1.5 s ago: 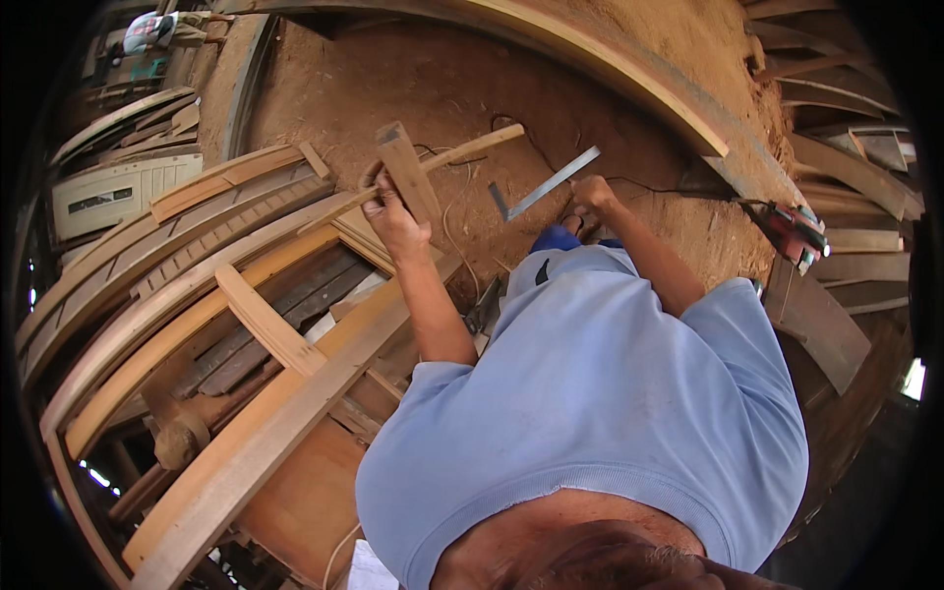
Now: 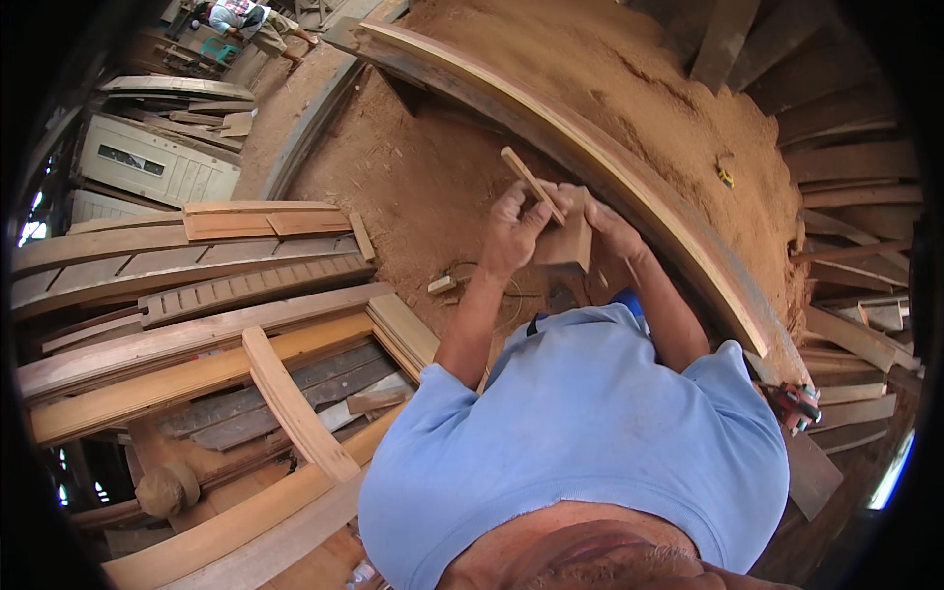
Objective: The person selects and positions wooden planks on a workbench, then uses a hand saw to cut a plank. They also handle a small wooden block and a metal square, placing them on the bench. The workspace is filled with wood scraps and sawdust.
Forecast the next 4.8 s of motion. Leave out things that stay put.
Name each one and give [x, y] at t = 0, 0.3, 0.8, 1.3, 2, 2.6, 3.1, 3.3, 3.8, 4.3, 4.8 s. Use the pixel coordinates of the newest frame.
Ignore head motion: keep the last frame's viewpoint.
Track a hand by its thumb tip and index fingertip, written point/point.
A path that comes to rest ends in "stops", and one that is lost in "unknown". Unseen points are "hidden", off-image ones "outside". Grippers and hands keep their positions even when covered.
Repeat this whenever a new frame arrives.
wooden marking gauge: [563, 232] [546, 186] [491, 93] [395, 104] [334, 69] [313, 47] [307, 43] [313, 38] [355, 35] [386, 48] [383, 37]
long light wooden plank: [605, 155] [605, 155] [605, 155] [605, 155] [605, 155] [605, 155] [605, 155] [605, 155] [605, 155] [436, 46] [407, 20]
left hand: [552, 203]/[557, 188] [524, 160]/[525, 143] [249, 75]/[192, 64] [182, 61]/[191, 70] [224, 65]/[222, 63] [301, 39]/[302, 40] [298, 40]/[300, 35] [306, 36]/[310, 31] [343, 38]/[352, 21] [379, 36]/[391, 25] [375, 29]/[387, 27]
right hand: [596, 208]/[561, 189] [558, 167]/[545, 159] [490, 76]/[490, 81] [388, 92]/[393, 94] [335, 54]/[335, 63] [318, 35]/[316, 45] [310, 42]/[321, 48] [314, 36]/[322, 42] [348, 33]/[360, 33] [381, 39]/[395, 49] [383, 29]/[390, 39]

